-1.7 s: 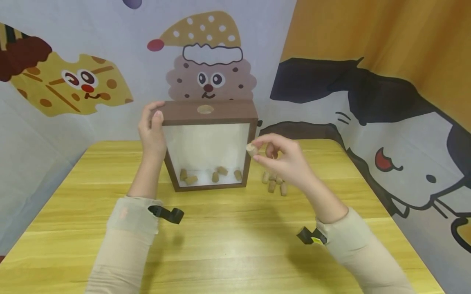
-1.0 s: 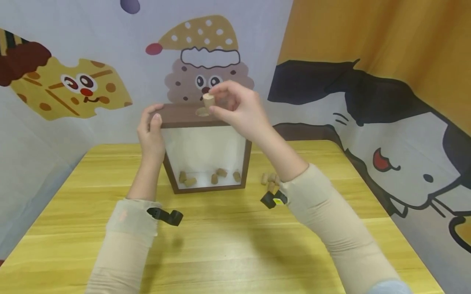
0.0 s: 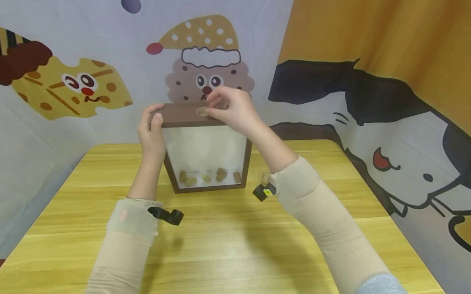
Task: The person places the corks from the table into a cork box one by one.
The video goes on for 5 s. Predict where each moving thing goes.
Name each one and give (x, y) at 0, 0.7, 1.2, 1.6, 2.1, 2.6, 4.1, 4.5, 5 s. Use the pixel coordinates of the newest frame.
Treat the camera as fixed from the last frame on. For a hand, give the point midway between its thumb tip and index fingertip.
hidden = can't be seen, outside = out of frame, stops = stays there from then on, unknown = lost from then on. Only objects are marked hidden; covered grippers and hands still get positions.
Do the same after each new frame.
tan cork: (282, 189) (282, 189) (282, 189) (282, 189) (282, 189) (282, 190) (232, 140) (217, 108) (203, 98)
right hand: (208, 106) (256, 145) (277, 176) (286, 185) (284, 187) (283, 190) (234, 140) (218, 107) (202, 97)

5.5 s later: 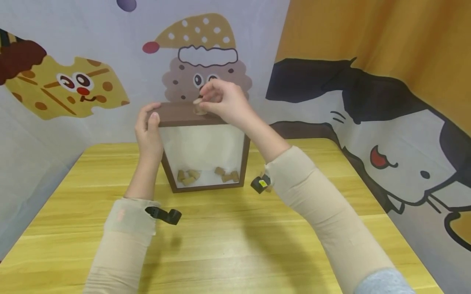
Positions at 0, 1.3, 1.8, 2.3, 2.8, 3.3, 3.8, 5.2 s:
tan cork: (199, 106) (206, 175) stops
tan cork: (283, 177) (283, 177) (283, 177) (283, 177) (284, 175) (278, 161) (261, 143) (201, 102)
right hand: (201, 100) (279, 165) (286, 175) (283, 177) (285, 172) (281, 162) (265, 144) (203, 100)

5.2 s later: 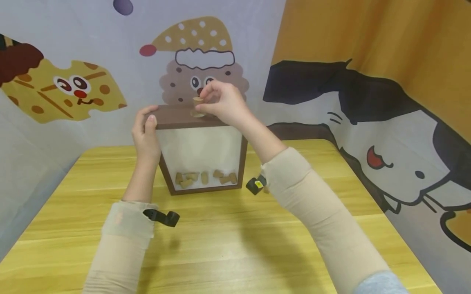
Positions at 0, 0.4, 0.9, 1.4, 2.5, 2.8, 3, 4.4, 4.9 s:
tan cork: (198, 105) (215, 172) hidden hidden hidden hidden hidden hidden hidden
tan cork: (274, 179) (274, 179) (274, 179) (274, 179) (274, 179) (274, 178) (275, 177) (228, 119) (205, 97)
right hand: (200, 103) (202, 102) (234, 129) (268, 159) (275, 177) (275, 177) (276, 175) (230, 120) (205, 95)

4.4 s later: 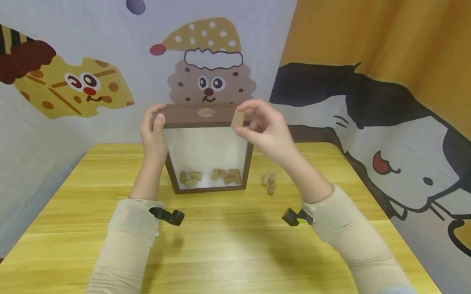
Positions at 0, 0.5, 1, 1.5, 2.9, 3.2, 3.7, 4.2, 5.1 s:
tan cork: (238, 119) (216, 97) (207, 102) (211, 174) stops
tan cork: (272, 189) (272, 189) (272, 189) (272, 189) (272, 189) (272, 189) (271, 189) (272, 188) (260, 153)
right hand: (239, 120) (215, 96) (207, 98) (220, 103) (278, 180) (276, 185) (272, 188) (273, 186) (262, 152)

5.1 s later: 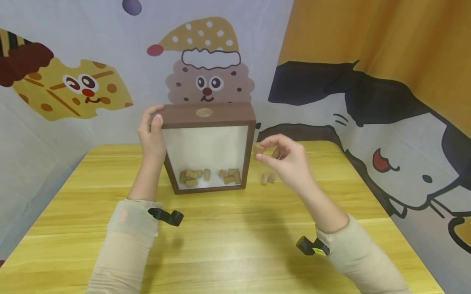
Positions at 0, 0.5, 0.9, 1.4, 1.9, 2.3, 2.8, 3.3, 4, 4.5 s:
tan cork: (258, 152) (233, 114) (215, 100) (204, 102) (218, 178) stops
right hand: (260, 152) (235, 115) (216, 99) (205, 99) (206, 100) (226, 118) (260, 156) (276, 170) (276, 174) (273, 176)

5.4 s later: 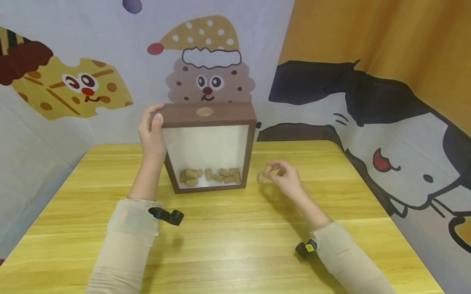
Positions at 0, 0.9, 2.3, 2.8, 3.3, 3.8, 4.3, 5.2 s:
tan cork: (266, 171) (247, 142) (206, 105) (202, 180) stops
right hand: (268, 170) (247, 141) (206, 101) (224, 103) (259, 137) (264, 162) (262, 172) (261, 176)

